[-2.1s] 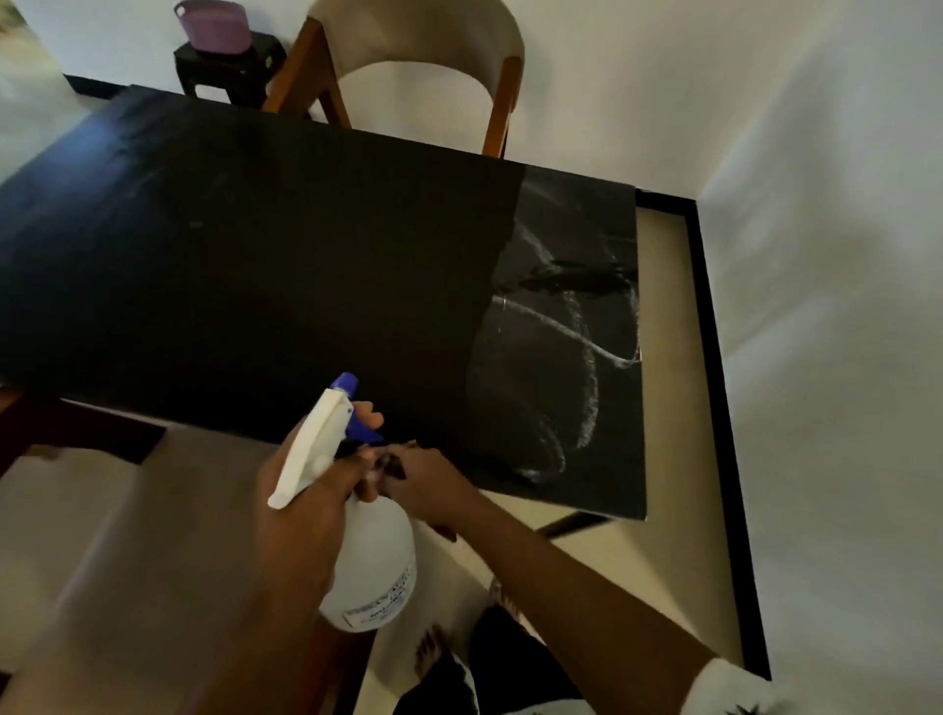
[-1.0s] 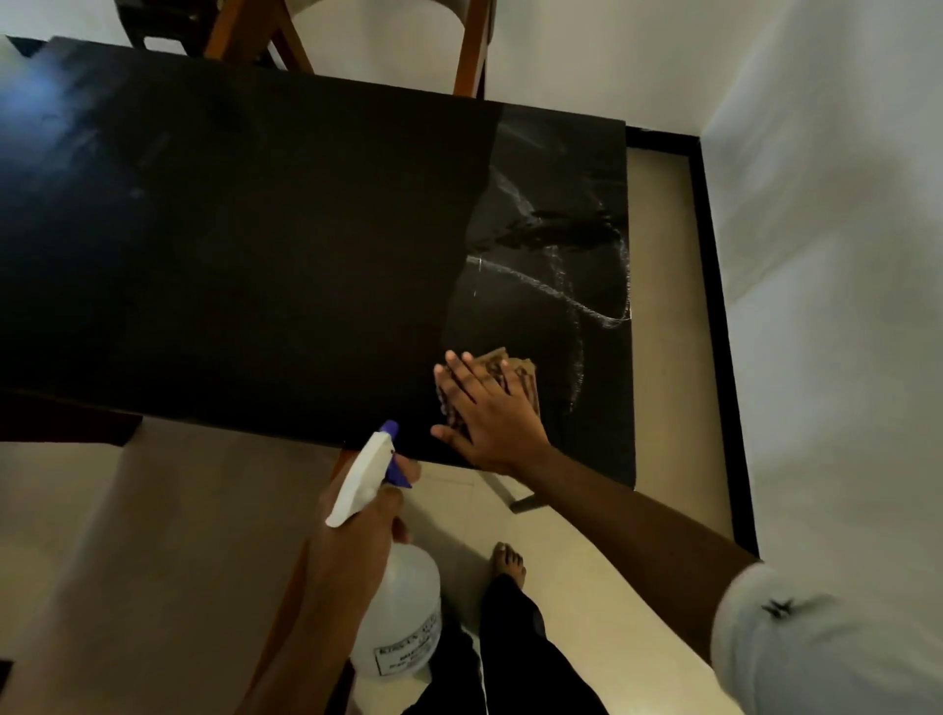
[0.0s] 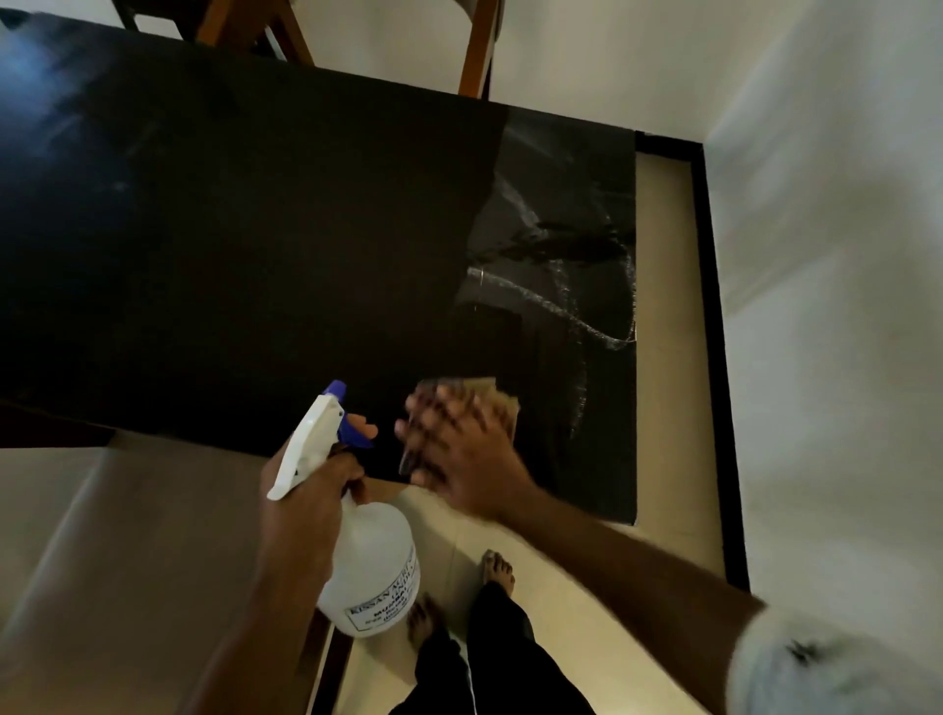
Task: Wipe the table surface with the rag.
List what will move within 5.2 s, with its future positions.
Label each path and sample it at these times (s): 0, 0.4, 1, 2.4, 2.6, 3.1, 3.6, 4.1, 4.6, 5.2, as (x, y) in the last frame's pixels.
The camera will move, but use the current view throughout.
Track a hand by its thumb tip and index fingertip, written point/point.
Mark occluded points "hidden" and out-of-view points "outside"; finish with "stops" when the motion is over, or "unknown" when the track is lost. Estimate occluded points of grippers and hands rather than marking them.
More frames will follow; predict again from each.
white spray bottle with blue nozzle: (357, 528) (362, 512) (375, 358) (400, 267) (396, 261) (382, 254) (378, 278) (393, 231) (412, 164) (433, 169)
brown checkered rag: (463, 416) (481, 311) (502, 297) (515, 213) (520, 180) (513, 221) (504, 289) (517, 196) (513, 202) (532, 167)
left hand: (354, 464)/(360, 425) (370, 447)/(371, 419) (377, 298)/(382, 259) (404, 220)/(403, 184) (399, 213)/(389, 174) (383, 207)/(382, 170) (380, 229)/(376, 191) (399, 185)/(402, 150) (416, 117)/(415, 93) (437, 127)/(438, 101)
right hand: (417, 471)/(406, 419) (436, 339)/(432, 302) (460, 334)/(453, 294) (477, 240)/(472, 209) (481, 198)/(482, 171) (474, 247)/(469, 216) (471, 328)/(457, 297) (481, 218)/(474, 194) (486, 232)/(471, 207) (503, 197)/(492, 173)

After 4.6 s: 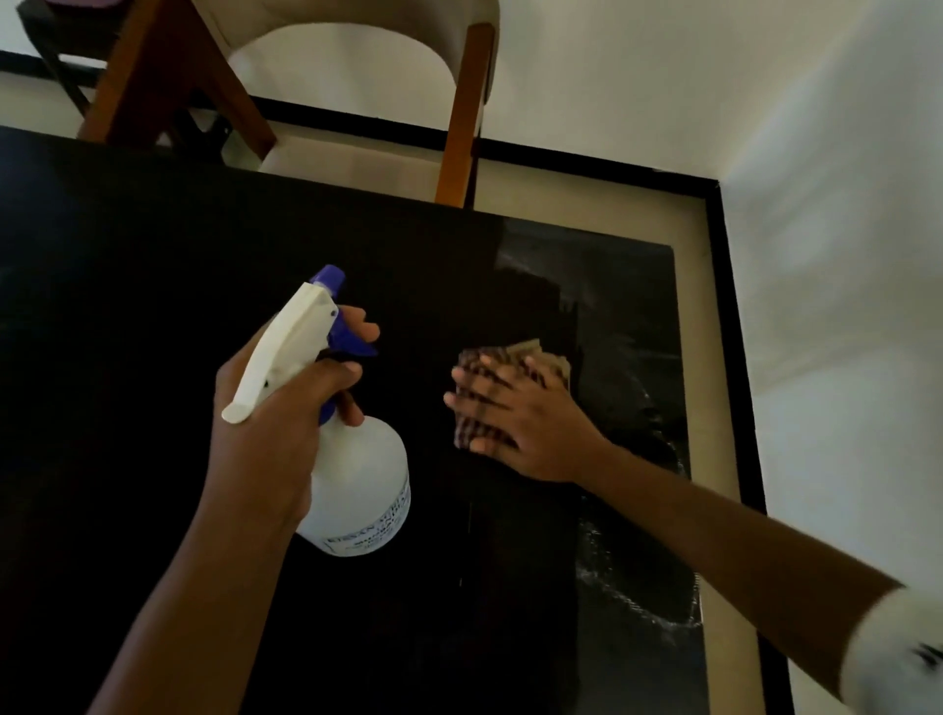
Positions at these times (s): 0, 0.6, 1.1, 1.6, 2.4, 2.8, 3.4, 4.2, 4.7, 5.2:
white spray bottle with blue nozzle: (340, 439) (381, 422) (375, 408) (358, 580) outside outside outside outside outside outside
brown checkered rag: (511, 389) (536, 328) (513, 212) (711, 237) outside outside outside outside (631, 595) (667, 594)
left hand: (346, 360)/(346, 308) (387, 350)/(388, 301) (380, 337)/(377, 285) (377, 474)/(388, 395) outside outside outside outside outside outside
right hand: (473, 439)/(451, 392) (496, 375)/(481, 330) (500, 215)/(504, 207) (756, 192)/(740, 186) outside unknown

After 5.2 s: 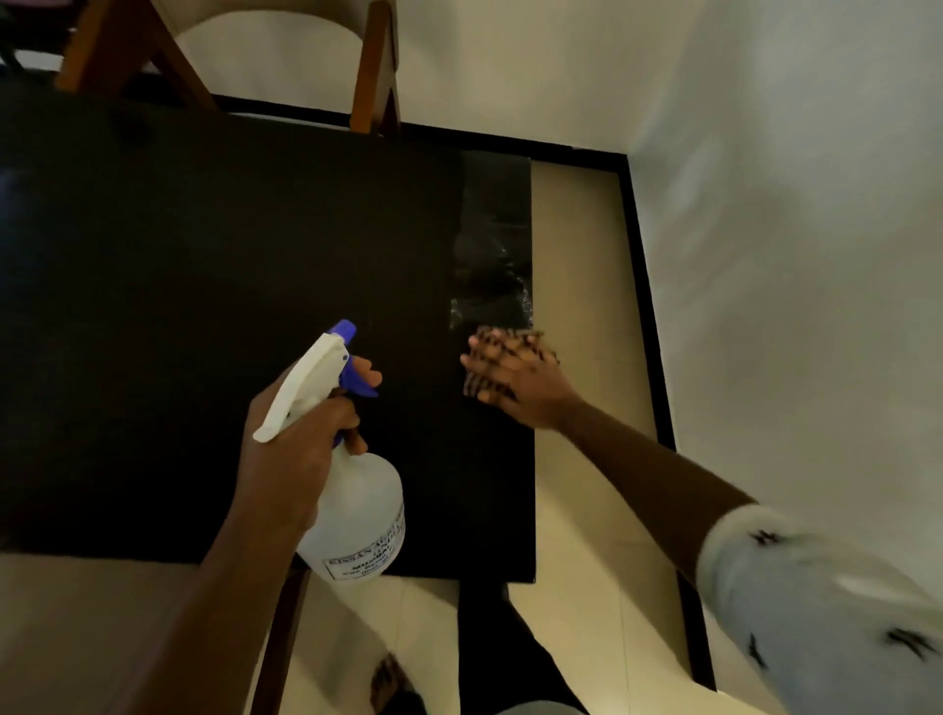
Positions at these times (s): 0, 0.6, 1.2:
white spray bottle with blue nozzle: (345, 472) (371, 361) (336, 399)
brown checkered rag: (508, 358) (478, 331) (494, 346)
left hand: (345, 406)/(344, 360) (362, 308)/(344, 258) (322, 347)/(301, 300)
right hand: (482, 388)/(468, 351) (454, 370)/(432, 340) (479, 389)/(452, 360)

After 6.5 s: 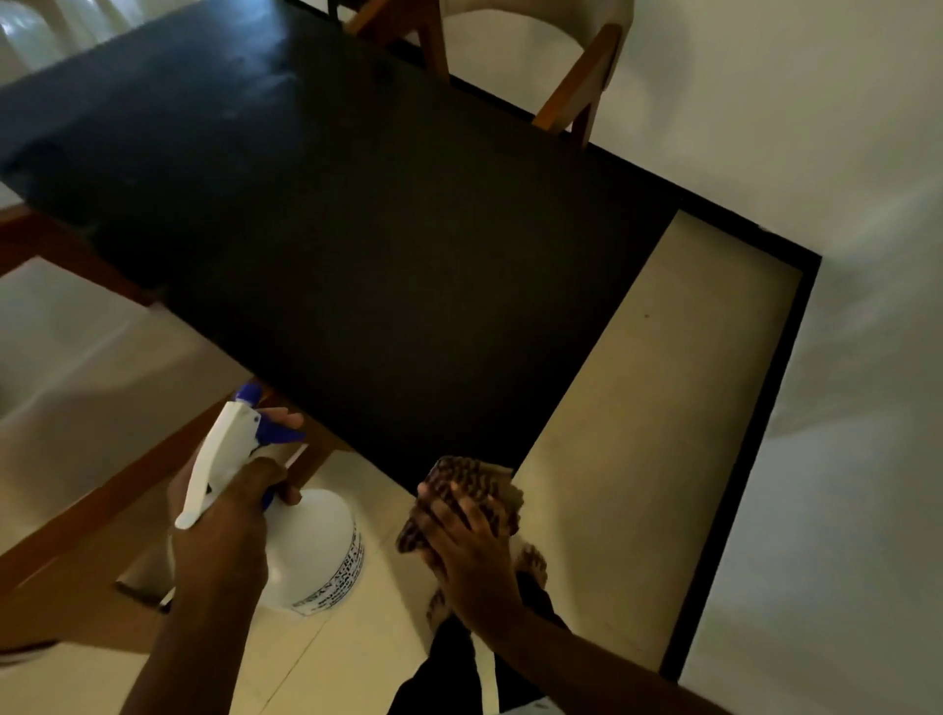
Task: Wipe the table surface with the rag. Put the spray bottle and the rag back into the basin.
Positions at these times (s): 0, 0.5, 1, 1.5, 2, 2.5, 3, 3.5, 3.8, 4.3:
white spray bottle with blue nozzle: hidden (355, 506) (631, 330) (792, 164) (768, 7) outside outside outside outside outside
brown checkered rag: (463, 498) (462, 527) (696, 331) (840, 141) outside outside outside outside outside outside
right hand: (414, 551)/(407, 512) (473, 484)/(453, 498) (712, 308)/(697, 301) (860, 134)/(857, 126) outside outside outside outside outside outside

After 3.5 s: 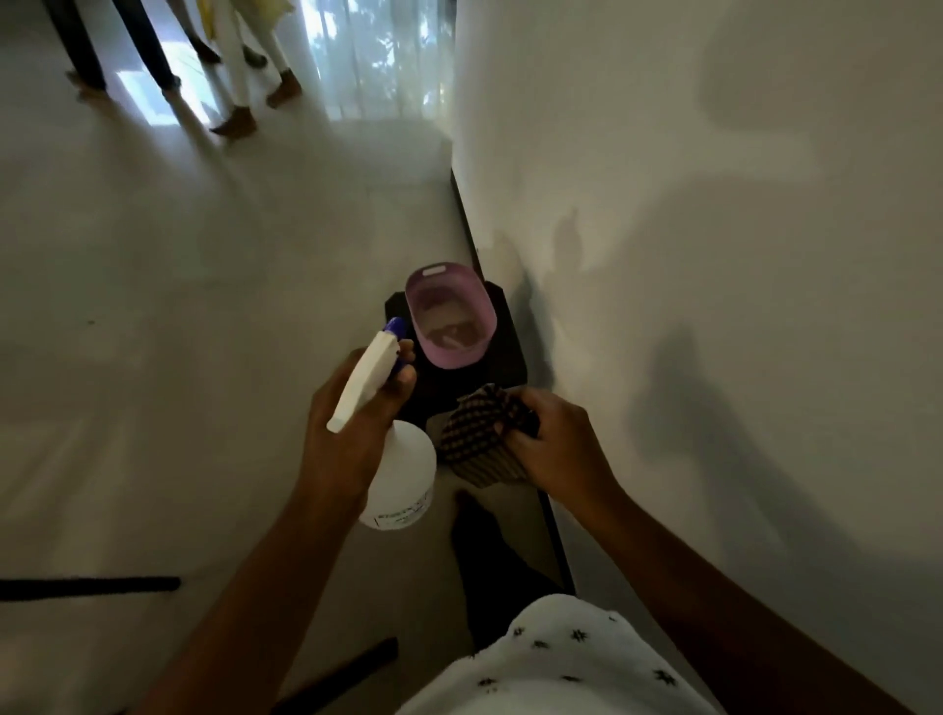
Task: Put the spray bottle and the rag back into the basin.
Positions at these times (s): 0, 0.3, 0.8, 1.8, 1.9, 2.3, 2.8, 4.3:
white spray bottle with blue nozzle: (393, 442) (413, 255) (443, 239) (441, 272) stops
brown checkered rag: (480, 433) (464, 292) (468, 272) (445, 277) (444, 277) (448, 224) (451, 225) (429, 280)
left hand: (408, 371)/(407, 345) (431, 220)/(435, 213) (458, 232)/(462, 226) (445, 277)/(456, 256) (425, 268)/(435, 256) (428, 215)/(468, 212) (443, 183)/(452, 202) (422, 262)/(434, 272)
right hand: (499, 421)/(495, 396) (470, 288)/(474, 274) (467, 274)/(479, 273) (457, 276)/(467, 278) (457, 272)/(467, 282) (446, 210)/(472, 231) (499, 262)/(499, 238) (434, 283)/(439, 290)

